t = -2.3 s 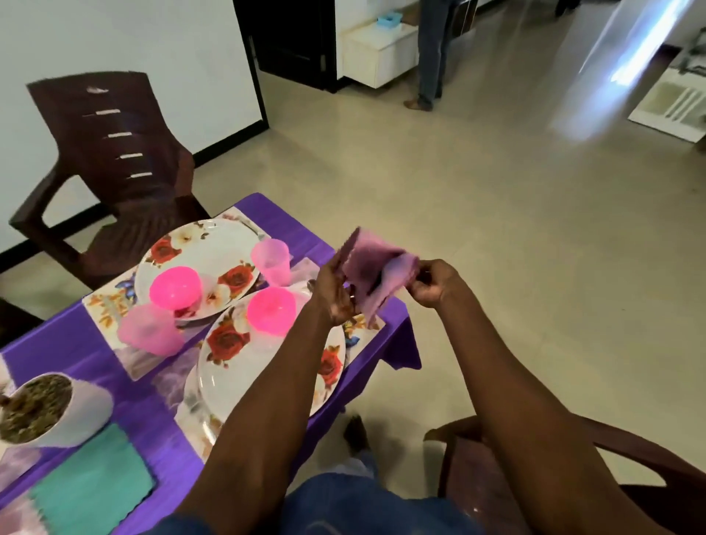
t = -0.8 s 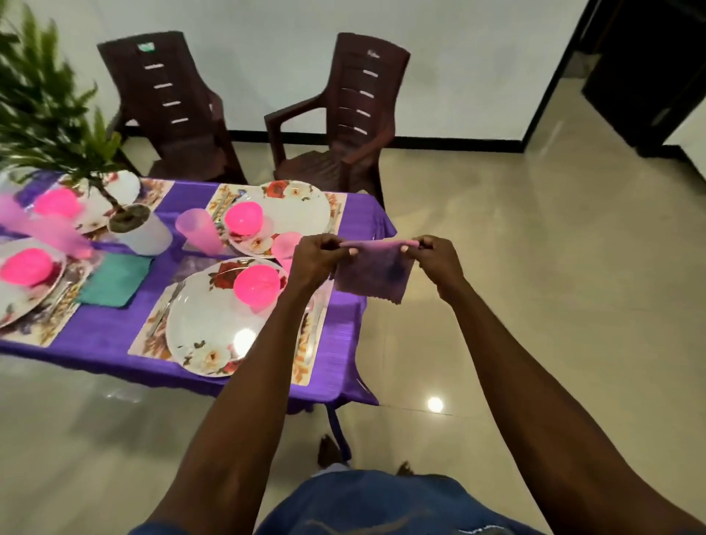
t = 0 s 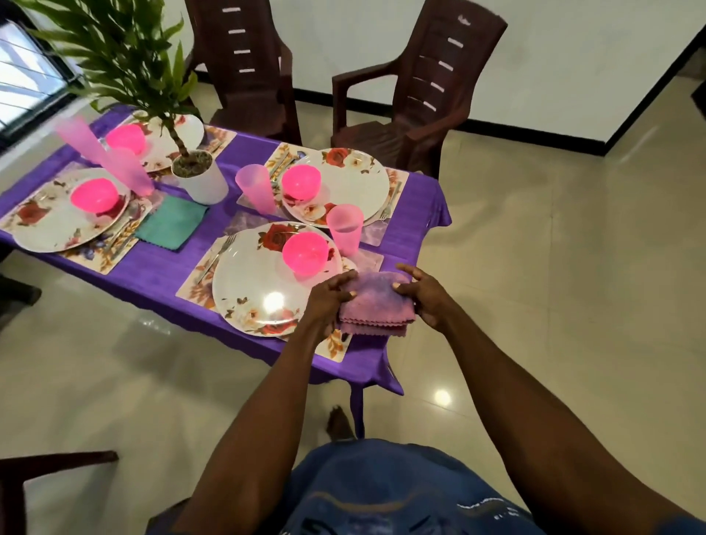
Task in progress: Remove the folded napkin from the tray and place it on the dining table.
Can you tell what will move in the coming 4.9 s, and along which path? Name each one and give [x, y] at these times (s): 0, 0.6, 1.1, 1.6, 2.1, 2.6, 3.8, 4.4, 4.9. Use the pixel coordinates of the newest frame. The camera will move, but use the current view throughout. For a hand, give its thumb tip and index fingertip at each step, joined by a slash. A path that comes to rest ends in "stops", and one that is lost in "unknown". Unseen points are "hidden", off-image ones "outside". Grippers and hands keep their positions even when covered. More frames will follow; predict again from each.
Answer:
pink cloth napkin: [376, 301] [382, 271] [387, 267] [390, 263] [391, 254] [400, 266] [387, 264] [389, 263] [383, 275]
left hand: [351, 300]/[356, 276] [379, 287]/[364, 268] [397, 280]/[382, 274] [383, 268]/[361, 256] [373, 276]/[364, 267] [382, 285]/[385, 269] [403, 290]/[390, 264] [403, 291]/[388, 262] [376, 294]/[360, 281]
right hand: [393, 291]/[393, 269] [398, 254]/[382, 242] [388, 243]/[380, 240] [393, 241]/[390, 237] [388, 231]/[383, 231] [409, 237]/[404, 246] [396, 256]/[393, 250] [398, 262]/[393, 249] [390, 273]/[385, 255]

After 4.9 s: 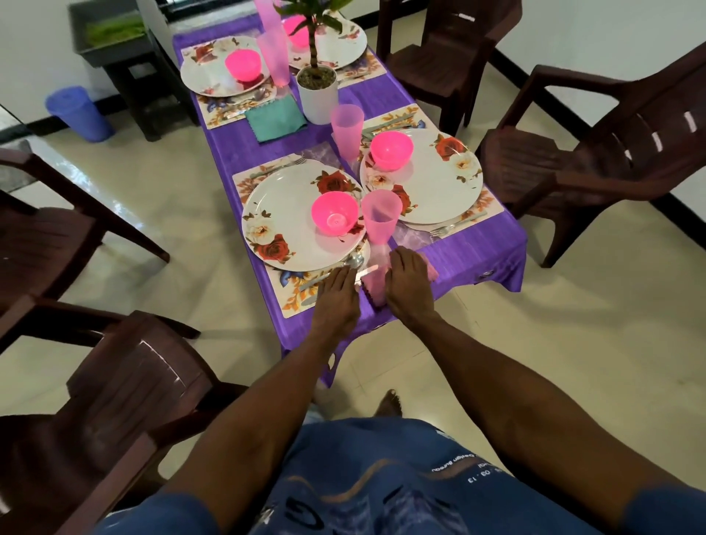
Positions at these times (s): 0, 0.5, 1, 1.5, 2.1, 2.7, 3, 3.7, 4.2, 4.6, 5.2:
pink cloth napkin: [381, 281] [397, 277] [397, 277] hidden hidden hidden hidden hidden hidden hidden hidden
lime green cloth napkin: [115, 29] [115, 29] [115, 29] [115, 29] [115, 29] [115, 29] [115, 29] [115, 29] [115, 27] [126, 44] [98, 2]
left hand: [351, 291]/[351, 269] [243, 287]/[246, 282] [152, 311]/[152, 307] [119, 273]/[122, 273] [96, 154]/[98, 158] [42, 77]/[45, 82] [44, 60]/[47, 66] [59, 1]/[62, 8] [83, 9]/[88, 12] [91, 26]/[95, 20] outside
right hand: [384, 284]/[394, 266] [271, 283]/[271, 276] [184, 294]/[186, 284] [152, 245]/[157, 243] [126, 138]/[130, 138] [70, 53]/[76, 55] [85, 38]/[90, 41] outside outside [131, 14]/[129, 11] outside

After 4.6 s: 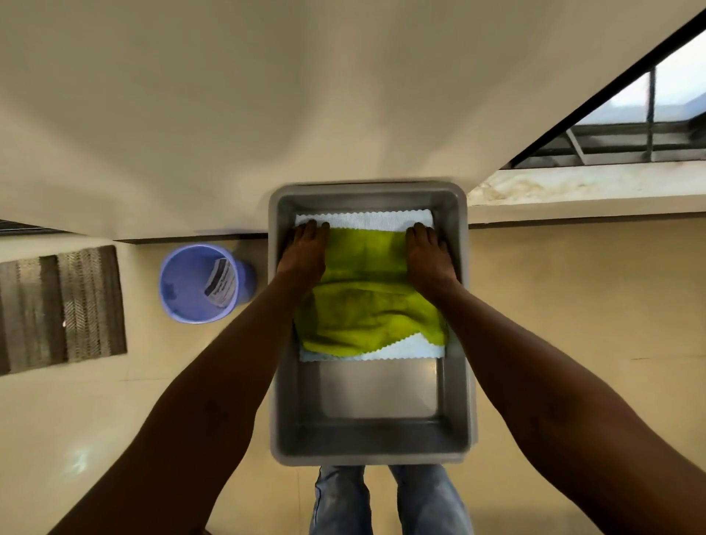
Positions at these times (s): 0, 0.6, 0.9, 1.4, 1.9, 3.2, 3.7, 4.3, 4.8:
lime green cloth napkin: [367, 289] [369, 280] [395, 323] outside outside outside outside hidden hidden
left hand: [311, 256]/[322, 220] [310, 256]/[302, 258] [357, 387]/[363, 385] outside outside outside unknown
right hand: [421, 256]/[414, 226] [435, 262]/[437, 256] [440, 398]/[436, 396] outside outside outside outside unknown

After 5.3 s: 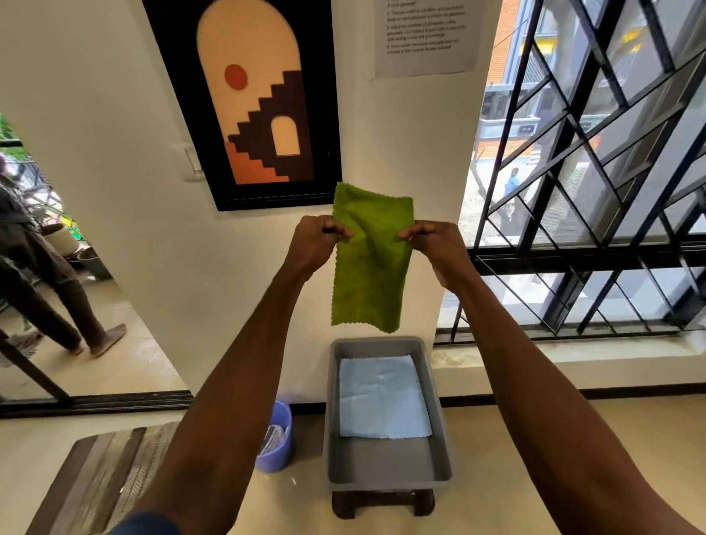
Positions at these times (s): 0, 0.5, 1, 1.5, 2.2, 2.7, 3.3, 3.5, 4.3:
lime green cloth napkin: [371, 257] [367, 349] [370, 354] [374, 374] [382, 332] [379, 327] [374, 313] [369, 313] [386, 322]
left hand: [333, 237]/[348, 230] [348, 323]/[357, 319] [348, 319]/[357, 338] [356, 358]/[360, 358] [353, 326]/[352, 311] [351, 318]/[349, 304] [342, 290]/[339, 281] [342, 293]/[336, 275] [346, 305]/[347, 291]
right hand: [410, 243]/[400, 233] [403, 330]/[403, 319] [399, 324]/[391, 341] [394, 360]/[392, 357] [409, 327]/[411, 314] [408, 322]/[409, 306] [404, 304]/[412, 283] [399, 307]/[405, 294] [413, 292]/[421, 290]

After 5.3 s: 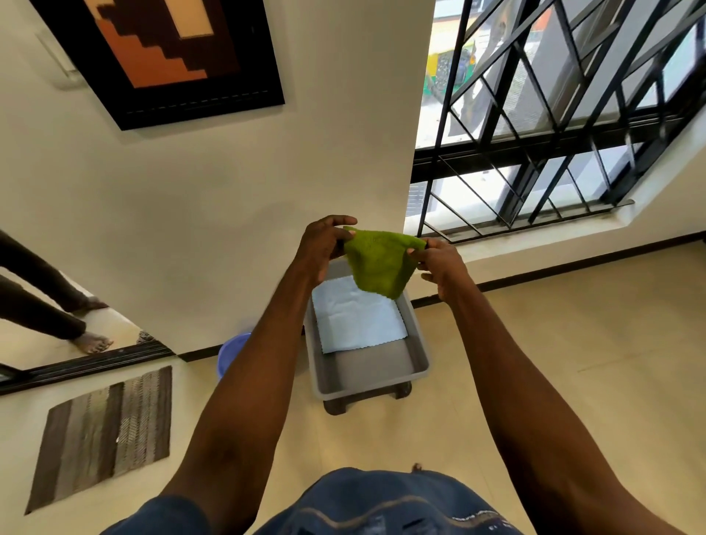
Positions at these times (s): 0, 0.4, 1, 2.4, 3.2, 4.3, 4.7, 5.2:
lime green cloth napkin: [382, 260] [378, 243] [378, 245] [363, 246] [378, 271] [624, 258] outside outside
left hand: [351, 237]/[356, 225] [345, 230]/[349, 221] [349, 223]/[351, 215] [335, 228]/[332, 218] [341, 230]/[337, 239] [589, 249]/[608, 243] outside outside
right hand: [410, 253]/[410, 248] [415, 239]/[407, 232] [414, 229]/[410, 224] [409, 237]/[408, 226] [404, 239]/[403, 236] [659, 281]/[647, 267] outside outside

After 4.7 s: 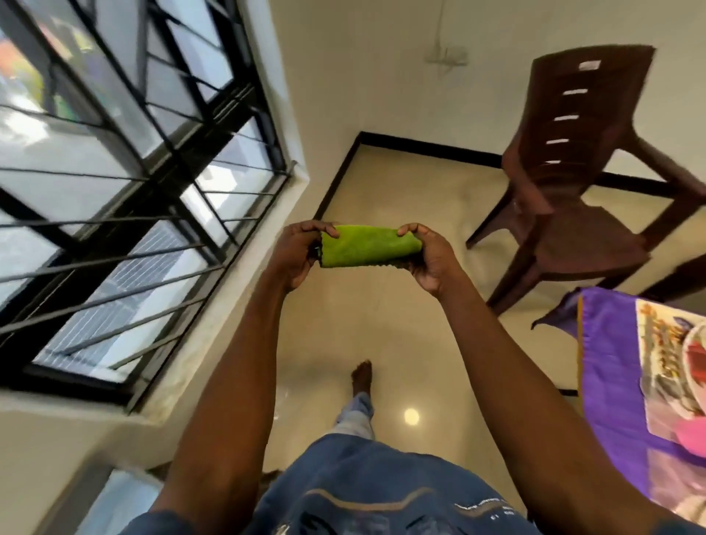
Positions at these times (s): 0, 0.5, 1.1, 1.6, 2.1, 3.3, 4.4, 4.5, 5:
lime green cloth napkin: [370, 246] [466, 201] [589, 202] [668, 260] [625, 335] [623, 387] [619, 376] stops
left hand: [320, 245]/[337, 240] [469, 190]/[478, 188] [586, 191]/[586, 188] [672, 241]/[689, 247] [652, 304]/[670, 323] outside/[702, 378] [699, 359]/[693, 368] [684, 355]/[679, 365] [521, 332]/[514, 339]
right hand: [407, 242]/[400, 238] [486, 185]/[500, 169] [595, 197]/[611, 201] [667, 242]/[685, 243] [622, 308]/[644, 318] [622, 354]/[638, 375] [630, 335]/[625, 355] [619, 332]/[612, 350] [473, 309]/[468, 325]

